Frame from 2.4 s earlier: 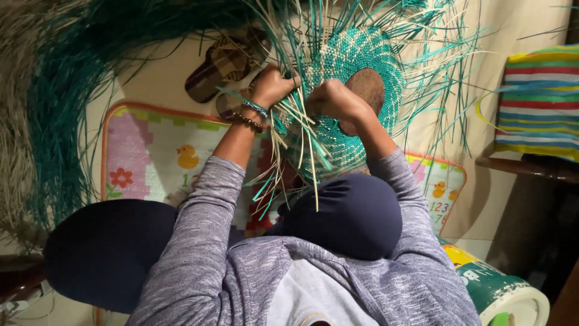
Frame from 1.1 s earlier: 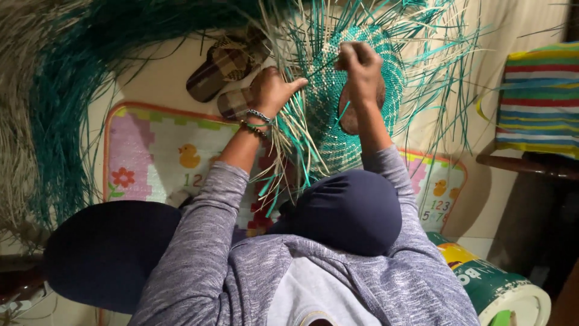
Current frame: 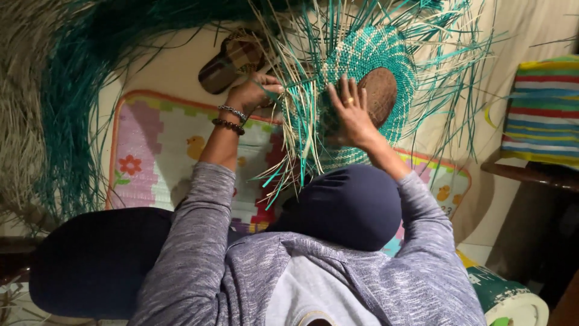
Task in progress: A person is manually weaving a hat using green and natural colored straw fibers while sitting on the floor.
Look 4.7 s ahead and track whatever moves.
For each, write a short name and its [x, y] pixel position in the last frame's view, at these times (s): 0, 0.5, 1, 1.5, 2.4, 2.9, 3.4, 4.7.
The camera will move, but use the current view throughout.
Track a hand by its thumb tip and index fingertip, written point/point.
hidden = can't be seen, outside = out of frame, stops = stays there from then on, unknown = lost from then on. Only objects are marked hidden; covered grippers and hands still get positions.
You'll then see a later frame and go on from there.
left hand: [280, 90]/[282, 92] [274, 84]/[279, 84] [281, 78]/[283, 72] [282, 79]/[281, 83] [282, 80]/[284, 80] [284, 78]/[280, 83] [292, 78]/[290, 79] [291, 80]/[299, 76]
right hand: [324, 140]/[330, 82] [289, 80]/[284, 76] [286, 84]/[294, 82] [289, 83]/[292, 75] [294, 74]/[298, 73] [302, 78]/[302, 78] [306, 81]/[299, 82] [310, 81]/[306, 79]

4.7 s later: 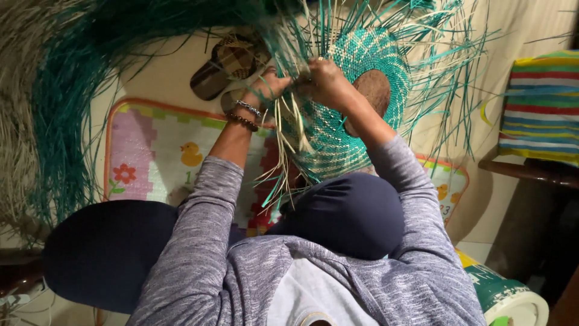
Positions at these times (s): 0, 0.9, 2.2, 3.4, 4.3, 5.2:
left hand: [286, 83]/[294, 79] [300, 79]/[299, 78] [304, 83]/[296, 82] [306, 83]/[296, 71] [278, 91]/[268, 96] [273, 89]/[271, 87]
right hand: [303, 84]/[300, 83] [309, 85]/[312, 87] [311, 93]/[311, 90] [306, 87]/[309, 79] [247, 120]/[241, 117] [285, 92]/[278, 83]

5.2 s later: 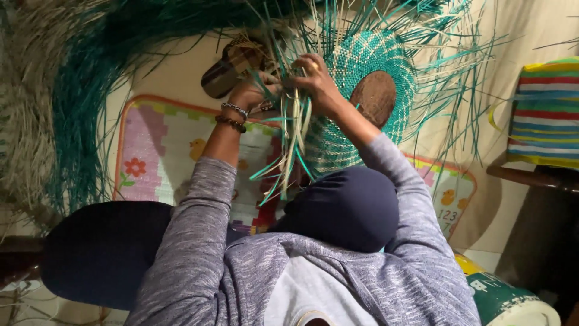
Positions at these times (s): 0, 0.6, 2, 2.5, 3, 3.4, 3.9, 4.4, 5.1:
left hand: [281, 88]/[280, 86] [279, 85]/[284, 81] [287, 81]/[286, 84] [291, 81]/[284, 87] [295, 82]/[296, 79] [293, 81]/[289, 83] [298, 81]/[292, 77] [298, 82]/[298, 78] [304, 80]/[290, 73]
right hand: [293, 91]/[286, 81] [284, 74]/[292, 72] [294, 81]/[288, 83] [294, 88]/[297, 81] [297, 77]/[300, 74] [300, 89]/[295, 82] [299, 76]/[300, 74] [300, 76]/[303, 68] [314, 86]/[315, 85]

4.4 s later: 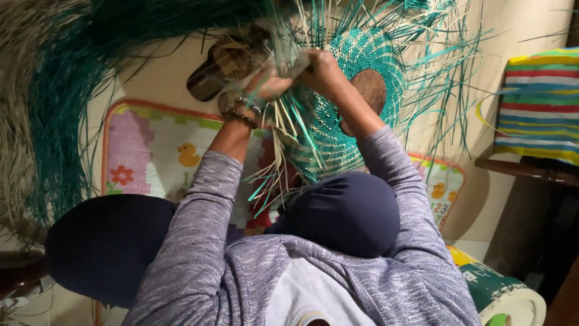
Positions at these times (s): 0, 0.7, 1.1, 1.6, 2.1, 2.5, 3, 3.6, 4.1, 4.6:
left hand: [290, 83]/[290, 80] [296, 81]/[282, 75] [299, 83]/[285, 88] [291, 86]/[284, 87] [298, 81]/[287, 80] [301, 84]/[298, 83] [299, 82]/[291, 79] [295, 73]/[294, 75] [311, 85]/[298, 74] [293, 72]/[285, 78]
right hand: [292, 77]/[294, 70] [306, 87]/[307, 86] [302, 79]/[306, 79] [306, 65]/[303, 60] [310, 91]/[308, 91] [308, 49]/[308, 44] [312, 100]/[310, 98] [301, 124]/[301, 125] [310, 87]/[307, 81] [274, 97]/[270, 107]

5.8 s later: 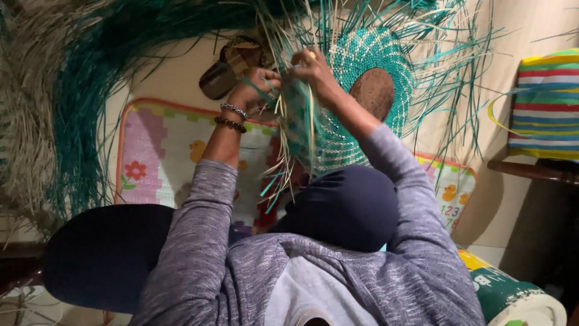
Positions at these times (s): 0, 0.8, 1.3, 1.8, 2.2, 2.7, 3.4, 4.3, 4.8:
left hand: [278, 84]/[281, 85] [277, 78]/[283, 77] [279, 75]/[282, 78] [285, 80]/[282, 86] [287, 79]/[281, 86] [290, 77]/[284, 86] [297, 79]/[290, 71] [295, 81]/[298, 69] [296, 76]/[297, 69]
right hand: [290, 81]/[287, 78] [290, 83]/[287, 78] [288, 78]/[288, 75] [294, 85]/[285, 88] [285, 87]/[296, 83] [293, 85]/[293, 82] [297, 74]/[300, 68] [303, 77]/[304, 71] [303, 70]/[303, 67]

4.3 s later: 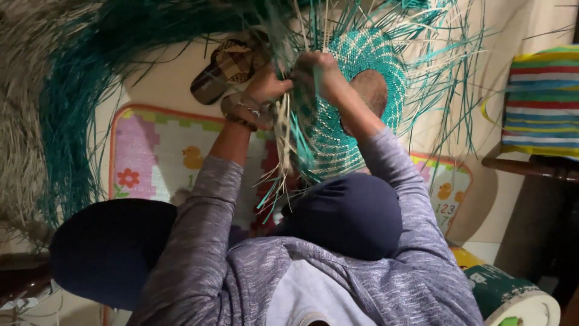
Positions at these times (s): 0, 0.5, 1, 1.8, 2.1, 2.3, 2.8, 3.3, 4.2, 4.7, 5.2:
left hand: [290, 84]/[293, 71] [291, 78]/[292, 72] [294, 82]/[286, 76] [288, 85]/[281, 87] [293, 82]/[286, 86] [298, 85]/[281, 89] [295, 82]/[286, 81] [300, 83]/[288, 82] [308, 81]/[295, 81] [312, 95]/[293, 89] [308, 90]/[292, 87]
right hand: [298, 79]/[298, 73] [298, 72]/[298, 69] [301, 76]/[304, 78] [308, 73]/[304, 67] [306, 89]/[304, 87] [306, 74]/[305, 77] [304, 79]/[304, 75] [306, 57]/[305, 51] [352, 108]/[352, 99] [359, 110]/[379, 104] [355, 91]/[379, 80]

